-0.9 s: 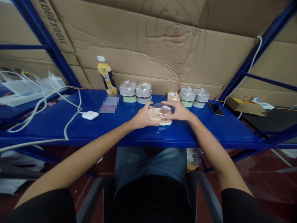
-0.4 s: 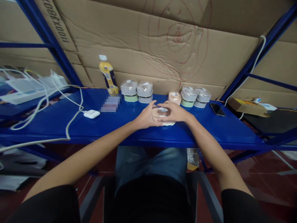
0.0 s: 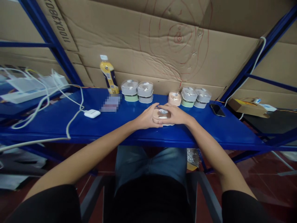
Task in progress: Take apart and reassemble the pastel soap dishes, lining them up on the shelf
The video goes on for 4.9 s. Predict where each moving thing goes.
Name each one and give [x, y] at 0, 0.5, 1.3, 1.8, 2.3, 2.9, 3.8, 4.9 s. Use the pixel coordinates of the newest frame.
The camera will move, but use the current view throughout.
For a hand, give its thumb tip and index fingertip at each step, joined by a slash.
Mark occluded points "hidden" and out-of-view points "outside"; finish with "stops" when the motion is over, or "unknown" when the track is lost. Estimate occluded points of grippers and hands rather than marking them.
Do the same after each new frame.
pink soap dish: [162, 115] [170, 99] [173, 92] [174, 91] stops
gray soap dish tray: [146, 94] [146, 94] [146, 92] [149, 90] [163, 111] [158, 117] [149, 107] [159, 115]
clear soap dish lid: [146, 87] [146, 87] [146, 85] [149, 86] [164, 105] [159, 112] [174, 106] [162, 110]
left hand: [162, 126]/[159, 103] [154, 113]/[153, 99] [153, 98]/[151, 85] [156, 98]/[156, 87] [153, 114]/[160, 107] [156, 124]/[155, 102] [148, 112]/[144, 109] [160, 124]/[156, 101]
right hand: [159, 124]/[155, 108] [168, 106]/[172, 93] [163, 86]/[173, 87] [172, 91]/[176, 89] [161, 114]/[161, 93] [157, 123]/[156, 106] [171, 113]/[172, 103] [158, 120]/[156, 105]

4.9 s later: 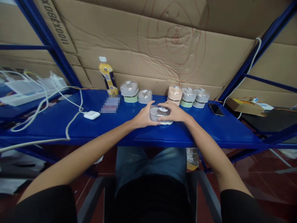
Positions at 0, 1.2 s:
left hand: [160, 124]/[156, 101] [156, 125]/[154, 109]

